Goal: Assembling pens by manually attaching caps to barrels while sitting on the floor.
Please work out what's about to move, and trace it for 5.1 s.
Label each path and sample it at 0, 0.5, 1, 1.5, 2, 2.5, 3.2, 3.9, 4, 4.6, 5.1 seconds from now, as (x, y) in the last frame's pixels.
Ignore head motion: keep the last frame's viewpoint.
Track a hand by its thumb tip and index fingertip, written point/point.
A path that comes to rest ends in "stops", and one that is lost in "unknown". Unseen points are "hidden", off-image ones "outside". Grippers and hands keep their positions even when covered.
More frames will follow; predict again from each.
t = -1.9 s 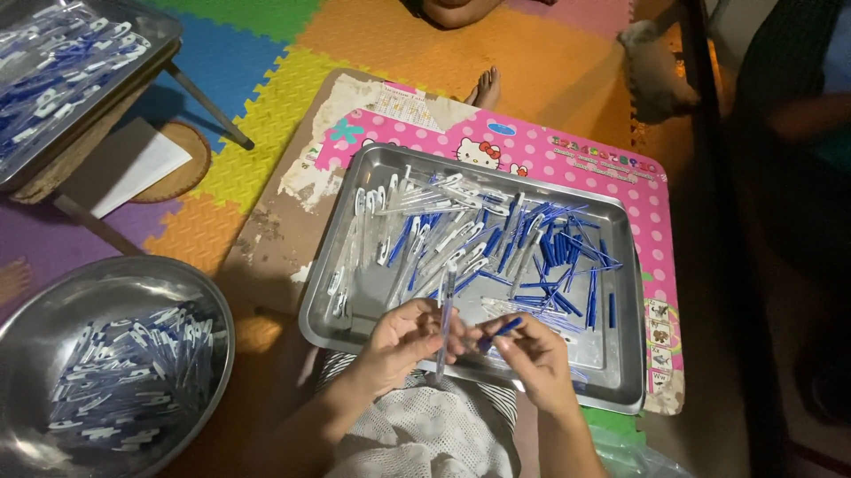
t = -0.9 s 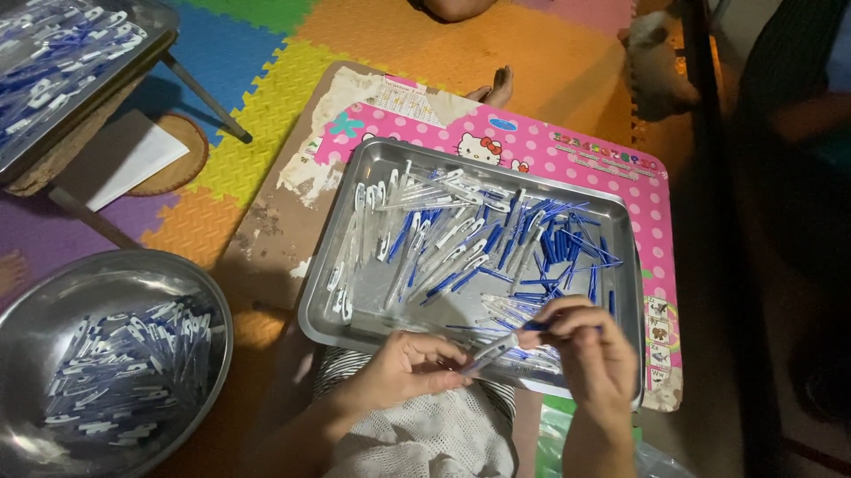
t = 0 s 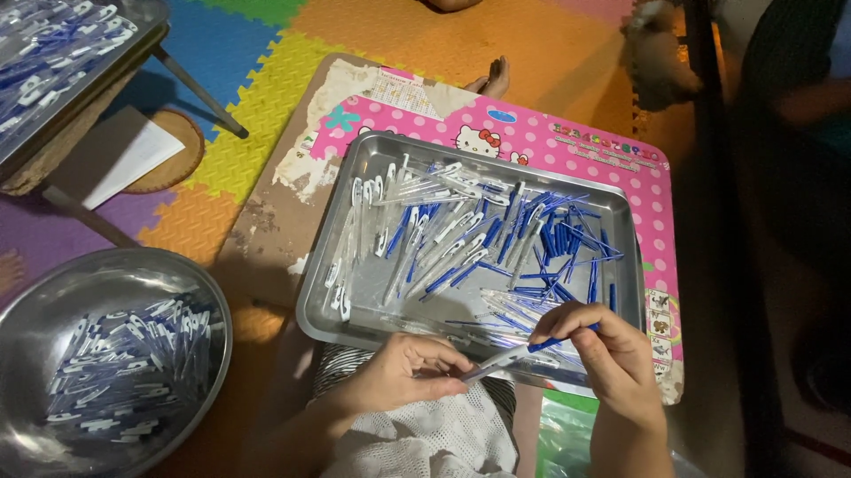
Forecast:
clear pen barrel with white clip: (489, 364) (494, 367) (496, 366) (497, 361) (500, 360) (500, 361) (482, 347) (477, 372) (474, 372) (474, 383) (478, 387)
blue pen plunger: (564, 336) (561, 331) (545, 306) (534, 309) hidden hidden hidden hidden hidden hidden hidden
left hand: (461, 393)/(473, 369) (468, 398)/(481, 372) (487, 394)/(502, 369) (492, 390)/(501, 373) (500, 389)/(504, 376) (495, 388)/(502, 373) (463, 347)/(467, 331) (469, 378)/(476, 355) (467, 376)/(477, 352) (468, 383)/(468, 378) (468, 393)/(470, 377)
right hand: (579, 332)/(553, 336) (568, 327)/(545, 333) (553, 316)/(530, 289) (545, 329)/(526, 287) (539, 337)/(519, 293) (549, 336)/(533, 297) (503, 367)/(474, 348) (468, 381)/(475, 362) (470, 373)/(471, 365) (524, 384)/(482, 411) (473, 386)/(472, 378)

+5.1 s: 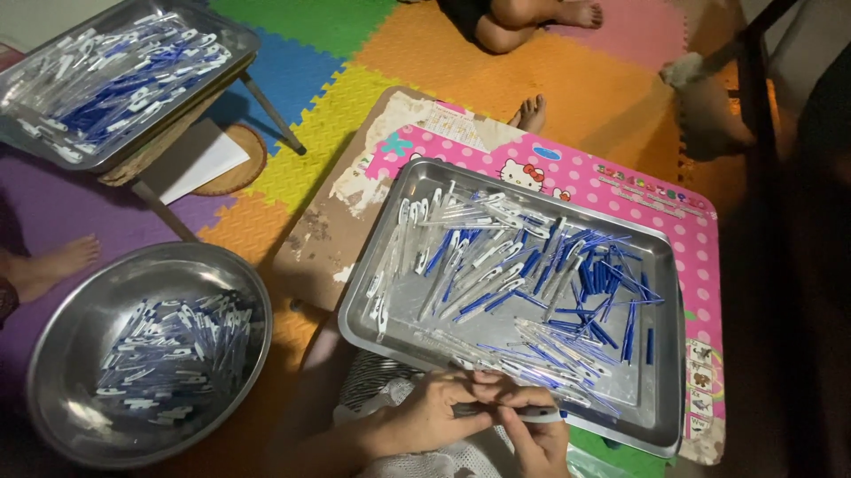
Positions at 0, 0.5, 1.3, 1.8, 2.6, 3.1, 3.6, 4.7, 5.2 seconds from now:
clear pen barrel with white clip: (508, 413) (208, 254) hidden hidden hidden hidden hidden hidden hidden
thin blue ink refill: hidden hidden hidden hidden hidden hidden hidden (571, 372) (531, 364)
left hand: (497, 418)/(500, 402) (212, 265)/(224, 264) (440, 257)/(447, 248) (445, 288)/(460, 269) (468, 309)/(499, 305) (498, 319)/(500, 325) (449, 327)/(461, 317) (494, 367)/(500, 354) (483, 354)/(486, 344)
right hand: (504, 411)/(502, 402) (590, 375)/(615, 337) (577, 376)/(590, 346) (569, 378)/(572, 355) (566, 376)/(567, 356) (566, 378)/(566, 358) (511, 358)/(500, 354) (631, 391)/(644, 383) (580, 396)/(593, 394)

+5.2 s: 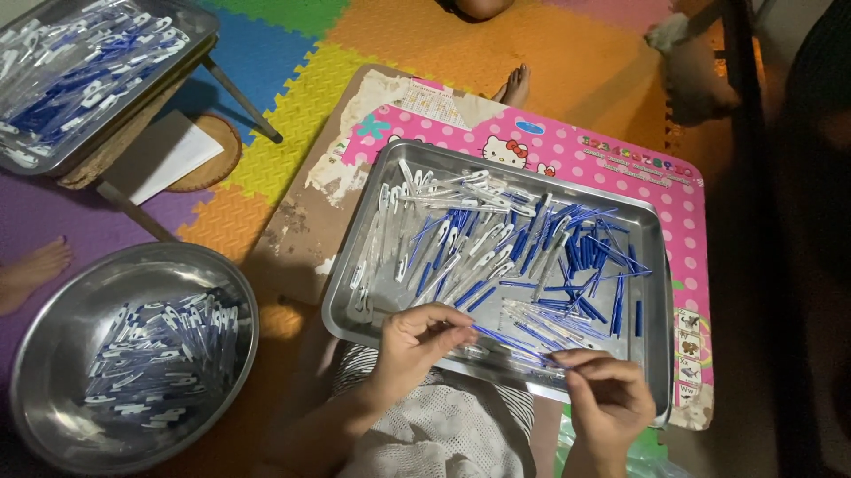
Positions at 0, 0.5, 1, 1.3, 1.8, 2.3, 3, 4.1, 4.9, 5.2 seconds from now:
thin blue ink refill: (516, 345) (585, 367) (569, 391) (565, 393) (548, 373) (549, 383) (572, 375) (557, 357) (557, 370) hidden
clear pen barrel with white clip: hidden hidden hidden hidden hidden hidden hidden (481, 328) (498, 368) (463, 341)
left hand: (467, 338)/(470, 328) (487, 361)/(486, 351) (490, 372)/(488, 358) (498, 381)/(492, 363) (501, 371)/(497, 359) (516, 394)/(518, 375) (461, 266)/(458, 246) (489, 341)/(502, 324) (489, 376)/(507, 359) (459, 349)/(471, 348)
right hand: (567, 373)/(580, 371) (547, 370)/(561, 358) (544, 388)/(539, 378) (533, 388)/(527, 378) (549, 390)/(529, 359) (540, 382)/(524, 376) (574, 375)/(561, 365) (558, 360)/(534, 347) (549, 373)/(564, 342) (491, 342)/(512, 307)

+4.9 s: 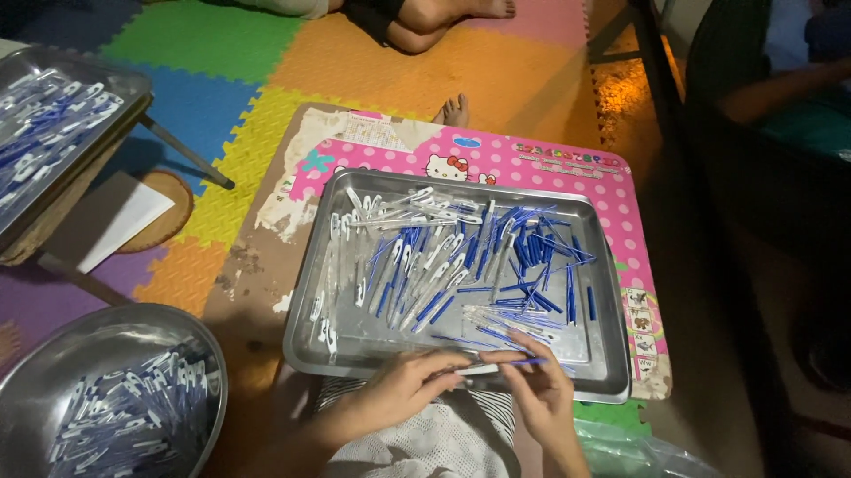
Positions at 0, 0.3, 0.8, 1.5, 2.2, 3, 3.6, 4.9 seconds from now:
clear pen barrel with white clip: (463, 372) (425, 351) (383, 339) (392, 344) (465, 371) (460, 356) (458, 357) (470, 343)
blue pen plunger: hidden hidden hidden hidden (555, 341) (543, 329) (508, 334) (499, 305)
left hand: (455, 381)/(470, 361) (426, 361)/(437, 357) (381, 330)/(398, 341) (396, 336)/(413, 339) (468, 376)/(483, 380) (474, 364)/(485, 363) (468, 361)/(468, 379) (472, 359)/(496, 347)
right hand: (507, 367)/(517, 335) (449, 347)/(460, 310) (493, 346)/(481, 337) (564, 312)/(551, 294) (560, 347)/(566, 316) (544, 333)/(553, 304) (505, 338)/(496, 321) (497, 308)/(483, 296)

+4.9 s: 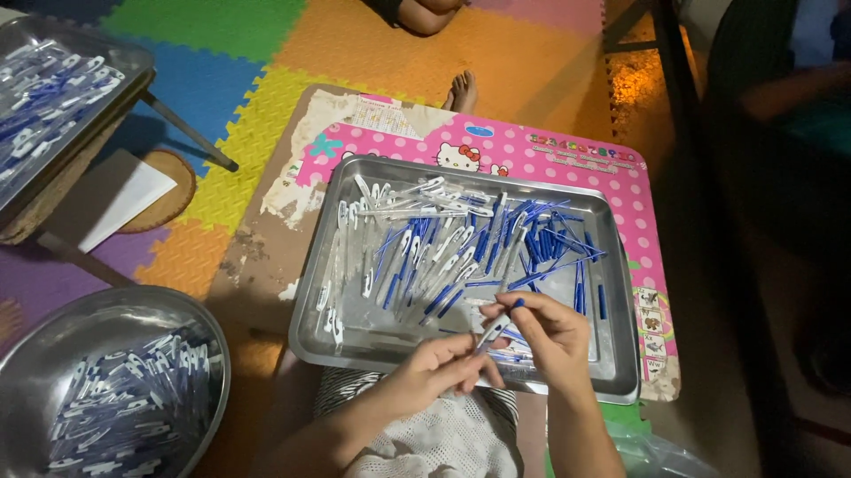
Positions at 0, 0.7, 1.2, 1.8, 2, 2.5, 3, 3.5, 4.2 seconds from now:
clear pen barrel with white clip: (483, 345) (487, 377) (489, 374) (488, 360) (470, 369) (504, 392) (508, 402) (516, 404) (475, 414)
blue pen plunger: (515, 308) (521, 319) (526, 327) hidden hidden hidden hidden hidden hidden
left hand: (483, 362)/(508, 349) (484, 399)/(519, 384) (485, 392)/(518, 380) (479, 382)/(498, 362) (469, 384)/(476, 365) (469, 401)/(480, 405) (476, 419)/(478, 421) (480, 425)/(492, 418) (454, 427)/(463, 430)
right hand: (512, 311)/(498, 297) (531, 338)/(511, 321) (537, 318)/(528, 317) (464, 362)/(476, 317) (451, 370)/(451, 346) (544, 382)/(493, 412) (540, 376)/(509, 419) (533, 389)/(504, 407) (463, 418)/(464, 403)

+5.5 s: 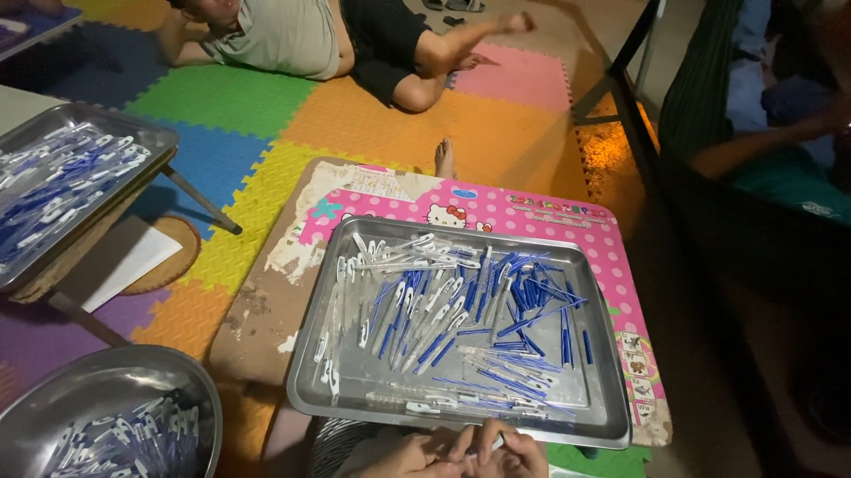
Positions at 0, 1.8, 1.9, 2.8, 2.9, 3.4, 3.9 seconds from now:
clear pen barrel with white clip: (479, 449) (141, 352) (126, 359) hidden hidden hidden hidden
left hand: (460, 464)/(455, 461) (152, 368)/(161, 375) (130, 370)/(128, 358) (368, 358)/(317, 350) (306, 334)/(303, 330) (431, 314)/(440, 308) (495, 298)/(490, 287)
right hand: (508, 432)/(482, 457) (529, 405)/(537, 371) (536, 408)/(543, 375) (523, 407)/(525, 379) (524, 407)/(525, 379) (512, 405)/(510, 381) (507, 407)/(500, 391)

